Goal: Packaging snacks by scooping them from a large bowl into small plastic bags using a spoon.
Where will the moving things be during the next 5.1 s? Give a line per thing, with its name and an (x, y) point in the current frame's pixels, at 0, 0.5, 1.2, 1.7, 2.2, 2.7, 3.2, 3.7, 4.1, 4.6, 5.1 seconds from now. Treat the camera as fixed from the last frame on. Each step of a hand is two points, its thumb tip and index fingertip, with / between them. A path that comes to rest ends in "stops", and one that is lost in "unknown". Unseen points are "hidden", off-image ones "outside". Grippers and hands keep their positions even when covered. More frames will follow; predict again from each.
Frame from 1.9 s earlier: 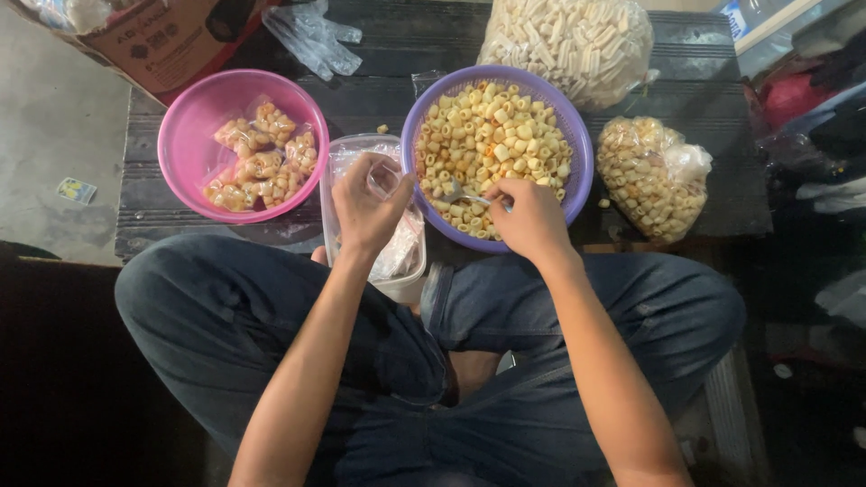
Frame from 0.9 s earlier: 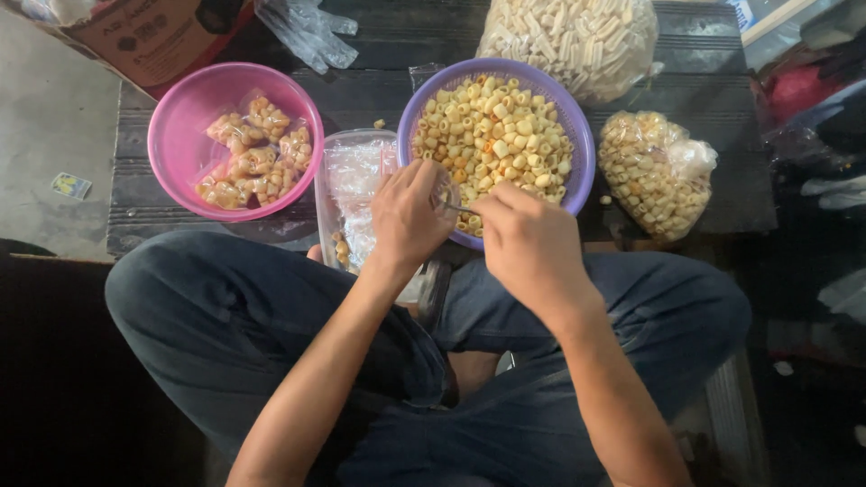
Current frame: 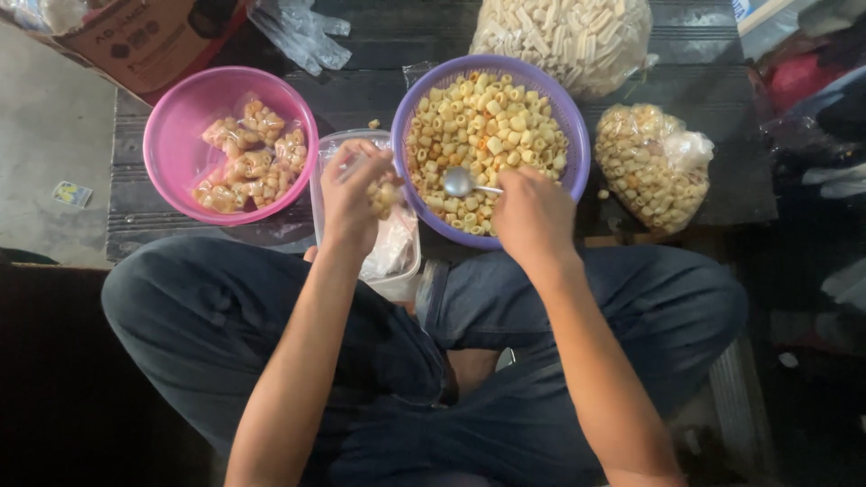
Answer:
metal spoon: (491, 189) (477, 190) (466, 159) (489, 191) (474, 192) (473, 194) (477, 189) (466, 195) (467, 174) (502, 157) (479, 190)
small clear plastic bag: (377, 188) (364, 177) (398, 181) (371, 186) (359, 174) (375, 180) (374, 180) (377, 183) (407, 173) (388, 166) (366, 181)
left hand: (393, 147)/(378, 151) (396, 168)/(385, 157) (429, 177)/(415, 168) (382, 149)/(372, 154) (389, 167)/(378, 163) (402, 176)/(386, 175) (396, 177)/(385, 176) (394, 182)/(382, 181) (414, 172)/(397, 167) (441, 159)/(421, 156) (381, 142)/(369, 152)
right hand: (504, 200)/(501, 203) (494, 199)/(487, 194) (507, 180)/(481, 173) (507, 201)/(495, 196) (492, 206)/(479, 202) (489, 204)/(478, 199) (493, 203)/(482, 196) (483, 203)/(469, 195) (496, 190)/(472, 178) (533, 176)/(516, 165) (497, 204)/(482, 196)

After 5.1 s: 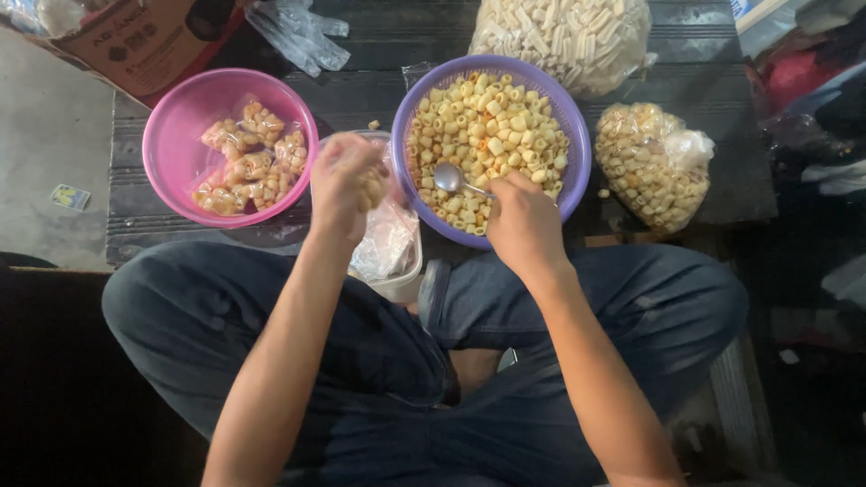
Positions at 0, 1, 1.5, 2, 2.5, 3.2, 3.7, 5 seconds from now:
metal spoon: (480, 191) (451, 184) (468, 204) (441, 173) (479, 171) (462, 187) (462, 180) (462, 194)
small clear plastic bag: (368, 183) (369, 176) (380, 182) (395, 179) (350, 160) (363, 174) (397, 183) (371, 174)
left hand: (382, 143)/(370, 153) (394, 169)/(379, 166) (397, 177)/(387, 178) (430, 168)/(412, 163) (390, 147)/(373, 144) (393, 164)/(380, 159) (411, 176)/(398, 174) (398, 167)/(388, 165)
right hand: (499, 204)/(483, 196) (475, 199)/(459, 188) (492, 213)/(473, 203) (494, 184)/(458, 177) (508, 192)/(489, 179) (476, 200)/(464, 188) (494, 199)/(472, 185) (484, 207)/(469, 197)

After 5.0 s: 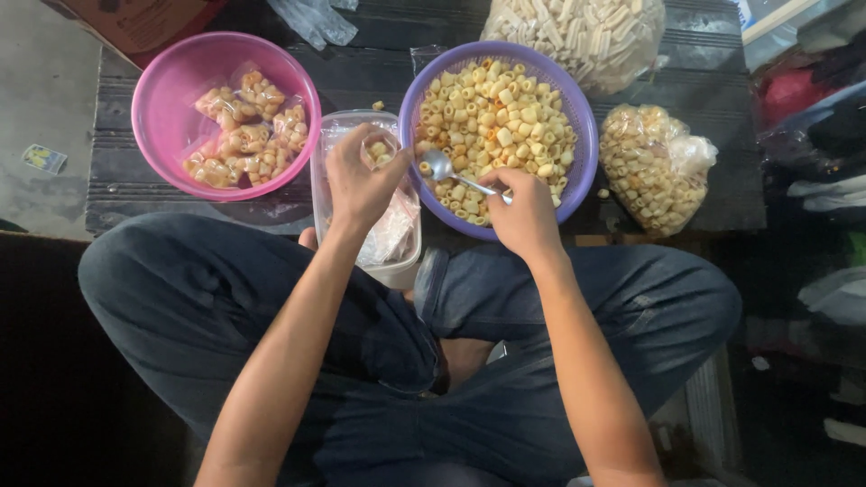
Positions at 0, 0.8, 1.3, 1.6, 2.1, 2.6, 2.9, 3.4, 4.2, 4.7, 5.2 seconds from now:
metal spoon: (470, 181) (467, 167) (475, 164) (488, 145) (468, 178) stops
small clear plastic bag: (379, 153) (379, 153) (394, 160) (392, 151) (427, 192) (460, 202) (462, 188) (470, 183) (466, 186) stops
left hand: (406, 148)/(396, 145) (404, 153)/(391, 148) (408, 158)/(402, 150) (437, 153)/(422, 142) (457, 165)/(461, 148) (486, 205)/(486, 170) (485, 194)/(485, 160) (488, 215)/(486, 164) (491, 224)/(485, 165) (483, 195)/(479, 169) (493, 199)/(490, 162)
right hand: (490, 196)/(475, 185) (482, 184)/(470, 171) (505, 188)/(481, 170) (531, 172)/(503, 157) (488, 174)/(483, 157) (480, 178)/(478, 183) (485, 168)/(483, 177) (502, 158)/(496, 167) (496, 165)/(490, 165) (491, 183)/(488, 186) (492, 189)/(483, 179)

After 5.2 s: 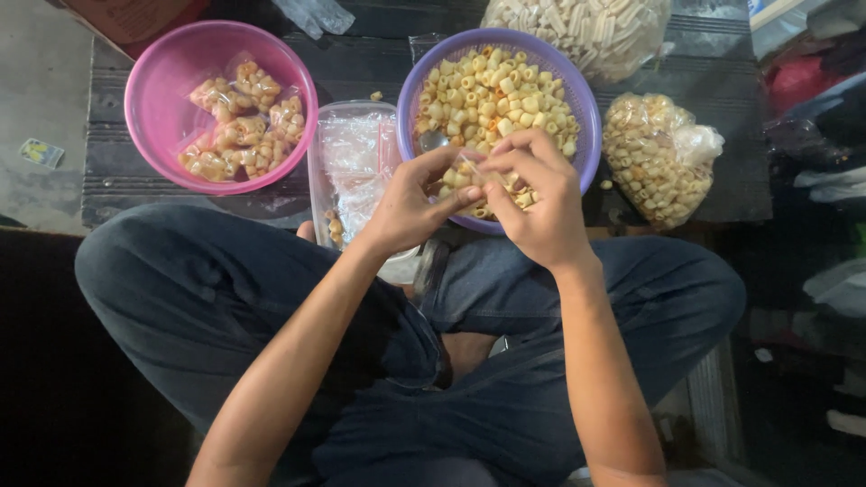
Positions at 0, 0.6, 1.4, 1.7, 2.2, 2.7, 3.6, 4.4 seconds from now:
metal spoon: (467, 169) (463, 168) (460, 167) (489, 173) (474, 168) (505, 172) (493, 184) (506, 169)
small clear plastic bag: (461, 181) (446, 175) (373, 147) (374, 150) (382, 157) (413, 169) (387, 143) (408, 159)
left hand: (493, 192)/(490, 153) (480, 195)/(463, 150) (415, 133)/(399, 120) (409, 136)/(396, 125) (414, 148)/(404, 136) (422, 163)/(415, 150) (426, 128)/(408, 119) (424, 152)/(421, 136)
right hand: (491, 180)/(482, 171) (442, 174)/(443, 176) (474, 184)/(471, 186) (502, 191)/(496, 185) (478, 177)/(469, 177) (521, 185)/(505, 173) (512, 202)/(501, 199) (526, 187)/(505, 175)

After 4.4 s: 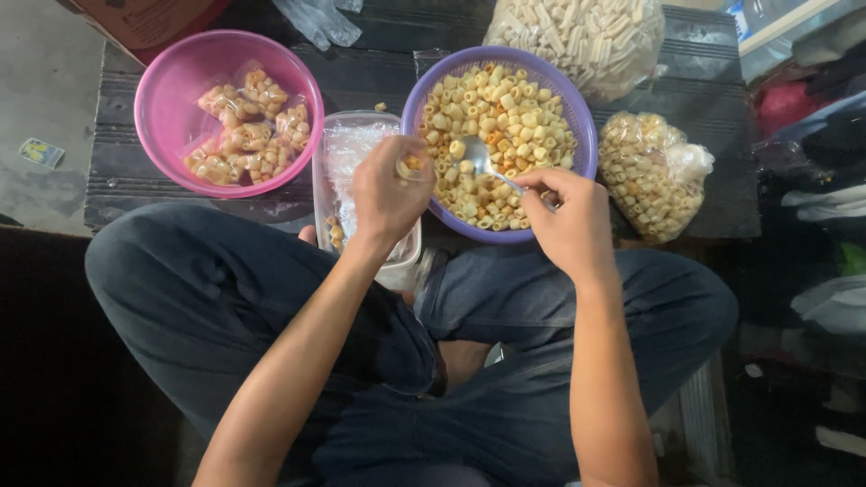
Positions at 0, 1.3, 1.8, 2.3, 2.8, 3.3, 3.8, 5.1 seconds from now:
small clear plastic bag: (413, 168) (471, 177) (468, 188) (471, 191) (468, 198) (472, 197) (467, 195) (464, 203)
left hand: (428, 162)/(426, 146) (492, 203)/(488, 171) (501, 194)/(496, 177) (472, 179)/(480, 190) (474, 173)/(483, 174) (459, 177)/(466, 181) (460, 165)/(467, 169) (459, 169)/(459, 170)
right hand: (526, 198)/(507, 186) (500, 171)/(501, 174) (492, 175)/(483, 174) (483, 181)/(491, 154) (483, 183)/(491, 158) (486, 187)/(496, 163) (471, 182)/(497, 154) (481, 189)/(489, 184)

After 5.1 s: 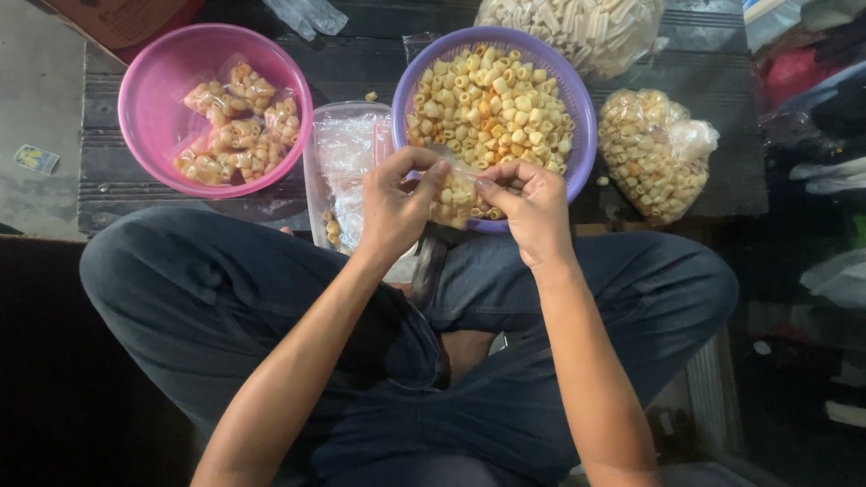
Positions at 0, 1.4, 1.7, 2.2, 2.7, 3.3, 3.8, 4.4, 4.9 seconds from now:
small clear plastic bag: (456, 195) (456, 201) (451, 204) (451, 218) (452, 215) (390, 161) (203, 121) (216, 128) (186, 133)
left hand: (448, 160)/(449, 161) (446, 170)/(450, 172) (453, 175)/(453, 173) (464, 190)/(458, 184) (466, 188)/(461, 186) (390, 135)/(385, 125) (190, 99)/(193, 100) (214, 122)/(196, 88) (342, 175)/(341, 155)
right hand: (473, 179)/(482, 173) (475, 175)/(472, 185) (462, 178)/(462, 184) (463, 188)/(464, 195) (467, 188)/(465, 198) (504, 169)/(503, 177) (492, 168)/(497, 165) (417, 209)/(413, 204) (388, 211)/(381, 197)

